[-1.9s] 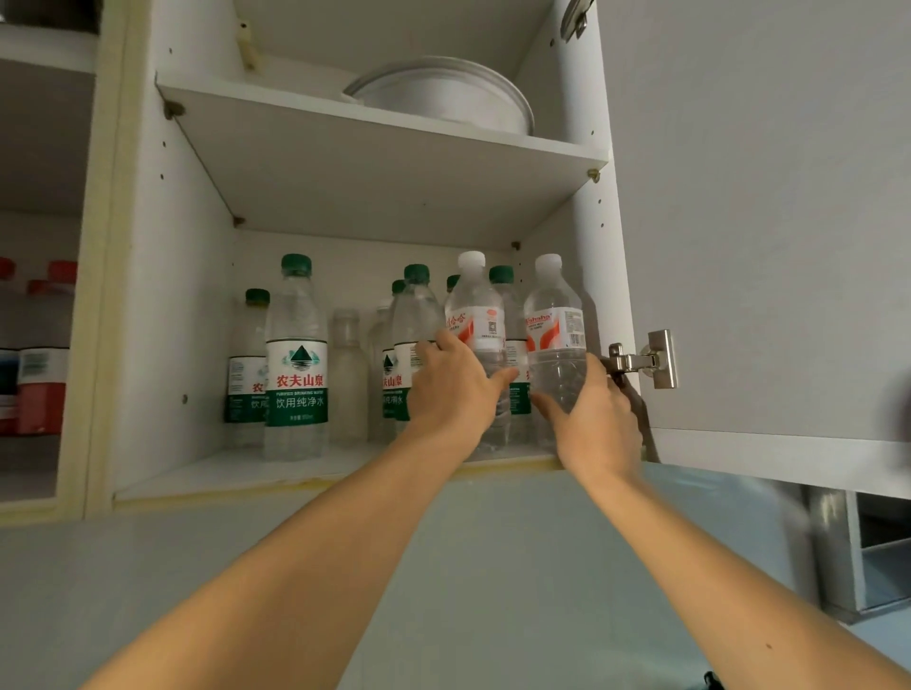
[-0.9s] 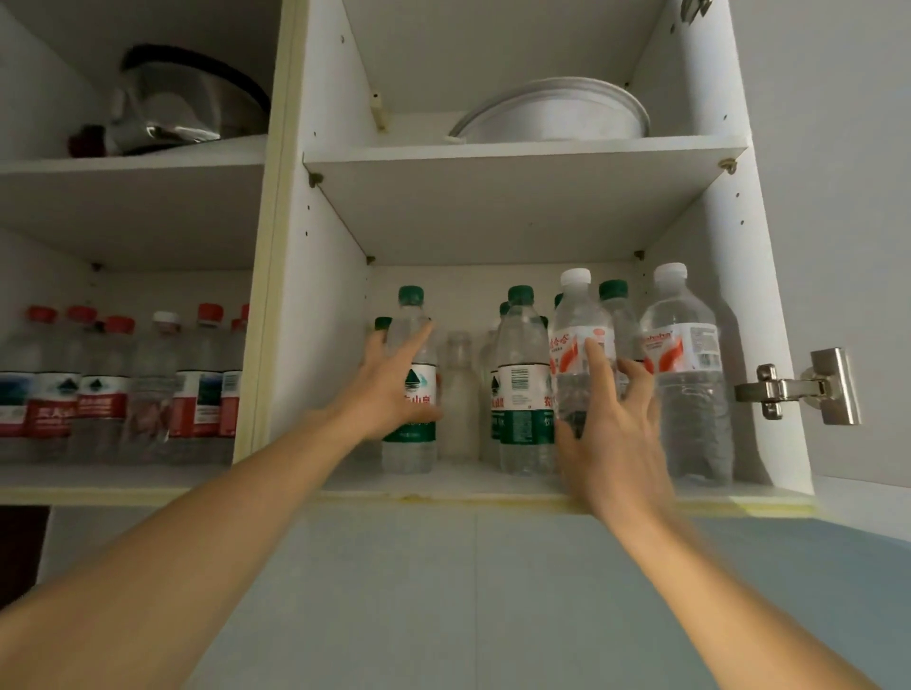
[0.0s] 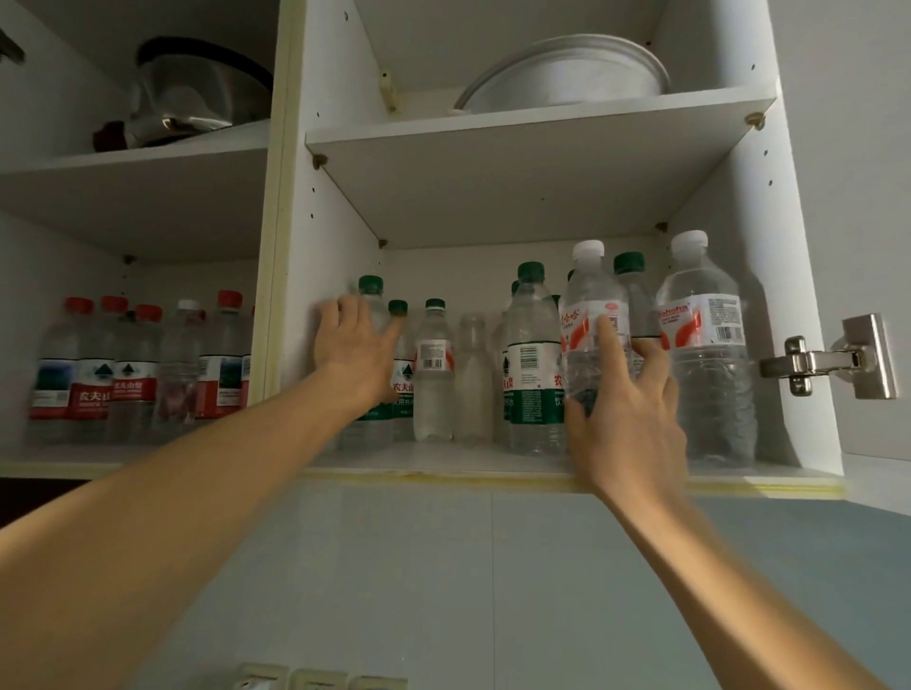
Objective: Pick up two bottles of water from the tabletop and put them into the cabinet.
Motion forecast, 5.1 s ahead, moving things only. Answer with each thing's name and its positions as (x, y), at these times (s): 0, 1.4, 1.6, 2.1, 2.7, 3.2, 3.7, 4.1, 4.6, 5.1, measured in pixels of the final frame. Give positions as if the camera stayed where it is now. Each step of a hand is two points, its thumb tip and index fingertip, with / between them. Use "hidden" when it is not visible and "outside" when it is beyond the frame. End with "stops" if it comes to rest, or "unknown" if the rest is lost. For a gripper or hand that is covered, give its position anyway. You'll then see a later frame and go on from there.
clear water bottle with white cap and red-white label: (595, 356) (494, 359) (471, 358) (462, 360) stops
water bottle with green cap and green-white label: (534, 361) (425, 364) (420, 364) (410, 363) (411, 365) (416, 358) stops
water bottle with green cap and green-white label: hidden (528, 355) (528, 355) (528, 355) (528, 355) (524, 367) (533, 371) (528, 370) (516, 370) (515, 367)
left hand: (400, 392)/(393, 312) (450, 363)/(438, 282) (441, 373)/(433, 283) (430, 390)/(434, 291) (435, 389)/(433, 294) (497, 348)/(471, 265) (490, 340)/(471, 285) (484, 334)/(463, 281) (482, 337)/(463, 286) (491, 351)/(468, 301)
right hand: (583, 401)/(611, 317) (479, 405)/(494, 344) (461, 408)/(465, 362) (452, 411)/(477, 358) (457, 410)/(472, 375) (501, 296)/(511, 276) (499, 286)/(518, 283) (502, 281)/(514, 283) (495, 282)/(504, 283) (555, 227)/(553, 230)

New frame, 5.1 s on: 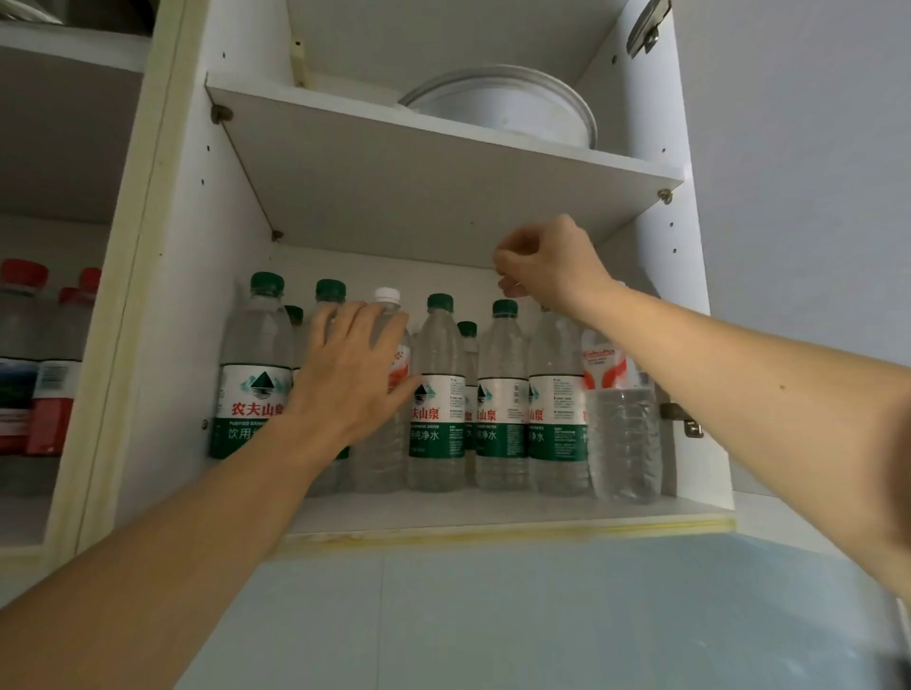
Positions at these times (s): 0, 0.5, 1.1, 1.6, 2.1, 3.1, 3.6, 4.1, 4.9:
clear water bottle with white cap and red-white label: (619, 396) (619, 396) (619, 393) (607, 394) (610, 394) (603, 393) (592, 397) (594, 389) (594, 389)
water bottle with green cap and green-white label: (503, 397) (503, 397) (496, 399) (484, 397) (493, 396) stops
left hand: (418, 378)/(394, 319) (533, 363)/(524, 279) (530, 326)/(527, 296) (507, 303)/(507, 295) (562, 395)/(586, 288) (568, 397)/(562, 297) (583, 392)/(554, 304) (511, 447)/(525, 324) (523, 403)/(504, 322)
right hand: (501, 255)/(497, 257) (559, 421)/(604, 323) (574, 449)/(608, 346) (591, 453)/(632, 356) (593, 443)/(621, 347) (628, 438)/(588, 327) (610, 437)/(578, 339) (586, 435)/(571, 332) (564, 423)/(582, 350)

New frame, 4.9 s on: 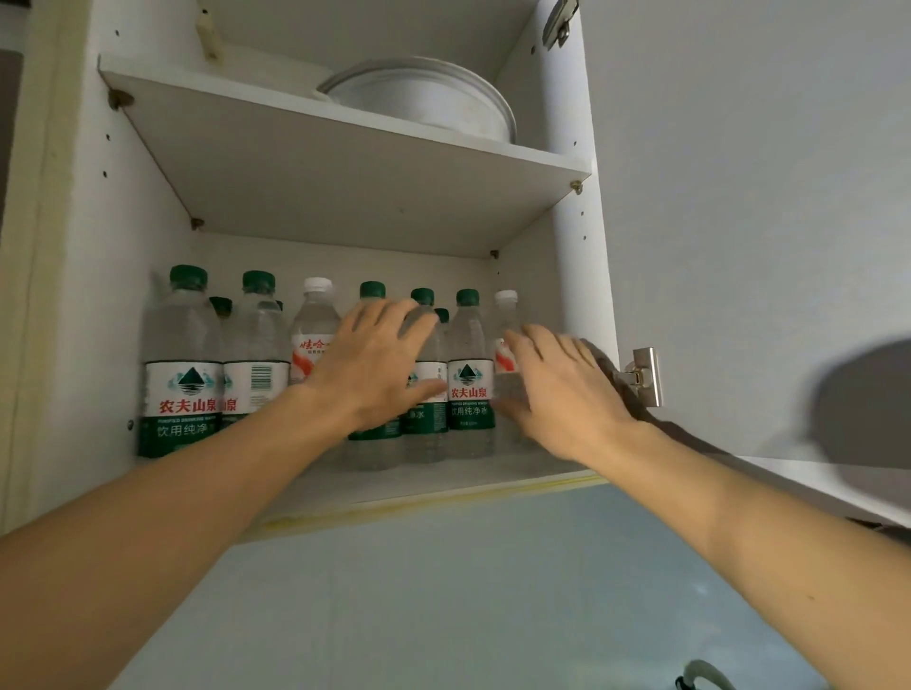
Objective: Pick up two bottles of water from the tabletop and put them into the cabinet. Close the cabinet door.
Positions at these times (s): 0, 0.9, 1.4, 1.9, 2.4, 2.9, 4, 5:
grey cabinet door: (762, 235) (762, 235) hidden hidden hidden outside hidden hidden
left hand: (452, 383)/(433, 308) outside unknown

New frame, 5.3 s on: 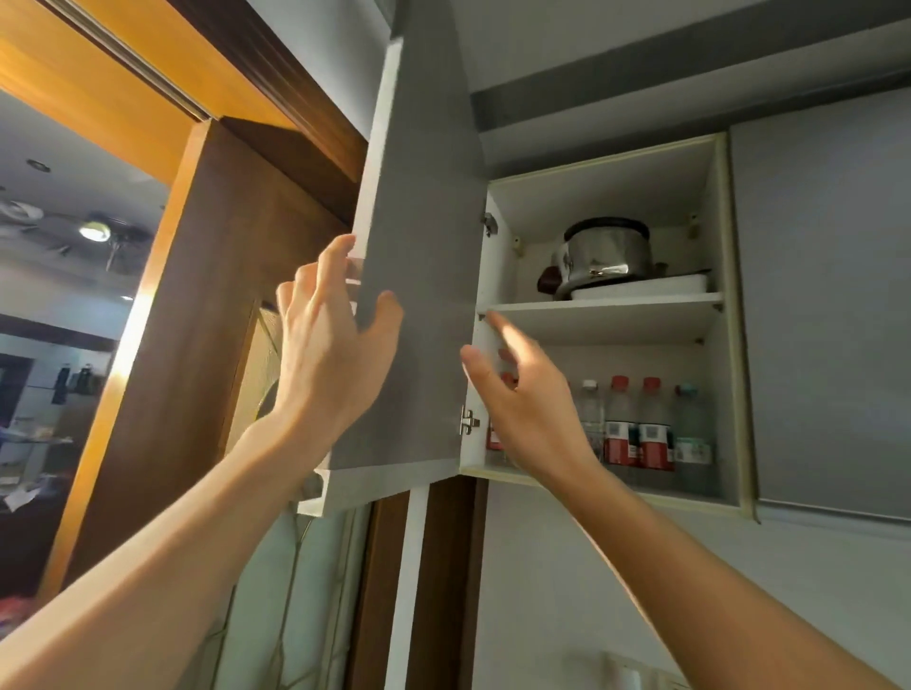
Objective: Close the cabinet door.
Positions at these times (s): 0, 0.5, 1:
grey cabinet door: (413, 270) (536, 282) (558, 298)
left hand: (384, 283)/(356, 226) (597, 383)/(582, 337) (689, 411)/(657, 368)
right hand: (465, 345)/(491, 300) (632, 370)/(655, 302) (733, 419)/(751, 360)

